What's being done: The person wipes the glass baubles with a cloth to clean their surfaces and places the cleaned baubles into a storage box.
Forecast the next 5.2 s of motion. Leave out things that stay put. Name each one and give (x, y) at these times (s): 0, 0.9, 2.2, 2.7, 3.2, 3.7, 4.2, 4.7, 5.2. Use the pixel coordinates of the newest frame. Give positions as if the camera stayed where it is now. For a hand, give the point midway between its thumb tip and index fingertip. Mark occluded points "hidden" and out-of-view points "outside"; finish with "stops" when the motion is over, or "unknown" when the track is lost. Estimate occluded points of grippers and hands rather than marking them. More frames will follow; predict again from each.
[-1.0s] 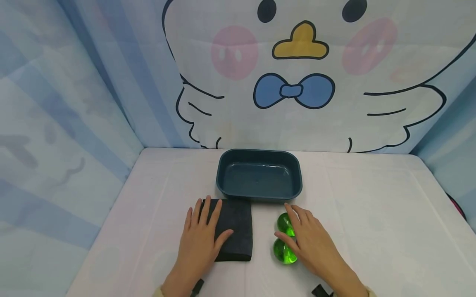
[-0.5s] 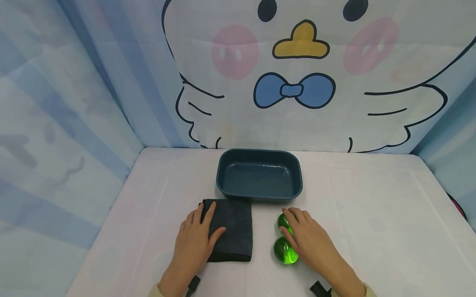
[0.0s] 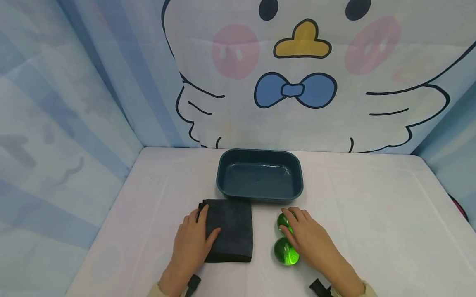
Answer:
dark gray folded cloth: (227, 229) (227, 229) (226, 229) (227, 227) (230, 227) (234, 226) (238, 225) (242, 223) (248, 222)
green glass ball: (284, 224) (284, 224) (282, 222) (280, 220) (272, 218) (262, 219) (256, 216) (257, 215) (261, 214)
left hand: (215, 216) (212, 215) (210, 217) (209, 214) (218, 212) (226, 211) (233, 208) (236, 207) (244, 219)
right hand: (282, 218) (278, 219) (276, 223) (274, 223) (265, 220) (256, 221) (251, 219) (252, 217) (255, 216)

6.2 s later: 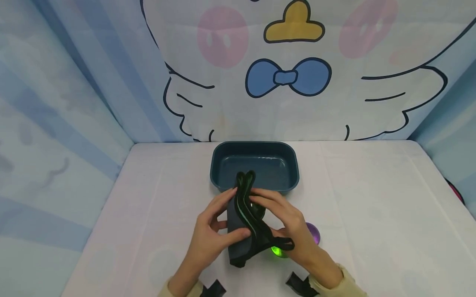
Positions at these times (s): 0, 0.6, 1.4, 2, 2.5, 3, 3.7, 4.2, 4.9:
left hand: (245, 206) (248, 211) (248, 212) (249, 214) (249, 211) (251, 213) stops
right hand: (254, 210) (256, 206) (260, 214) (262, 213) (260, 212) (263, 207) (262, 205) (262, 208) (263, 211)

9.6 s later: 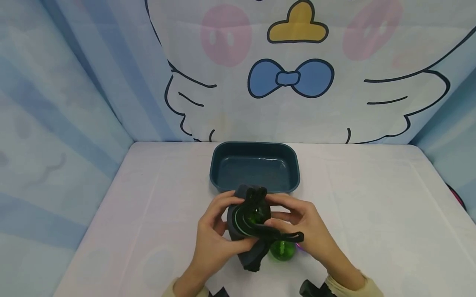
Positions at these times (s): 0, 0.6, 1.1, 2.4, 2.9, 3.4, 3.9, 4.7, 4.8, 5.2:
left hand: (251, 217) (254, 219) (253, 219) (257, 220) (254, 218) (254, 217) (256, 218) (255, 218) (265, 220) (259, 219)

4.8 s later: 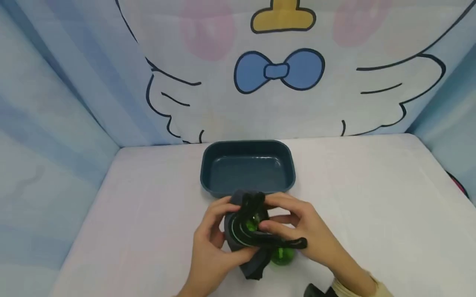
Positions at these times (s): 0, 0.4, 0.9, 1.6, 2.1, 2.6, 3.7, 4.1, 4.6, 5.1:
left hand: (256, 225) (250, 224) (252, 228) (251, 227) (248, 227) (247, 226) (246, 224) (248, 225) (246, 223) (250, 225)
right hand: (264, 211) (262, 214) (263, 215) (261, 213) (262, 219) (260, 217) (263, 220) (262, 219) (262, 222) (261, 216)

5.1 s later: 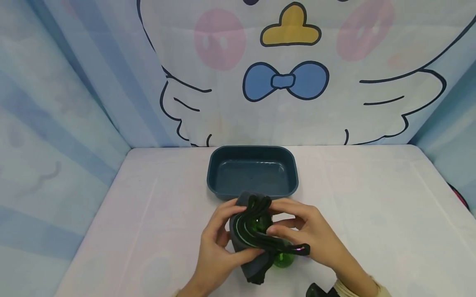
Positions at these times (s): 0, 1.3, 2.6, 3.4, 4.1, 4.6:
left hand: (255, 224) (253, 222) (246, 217) stops

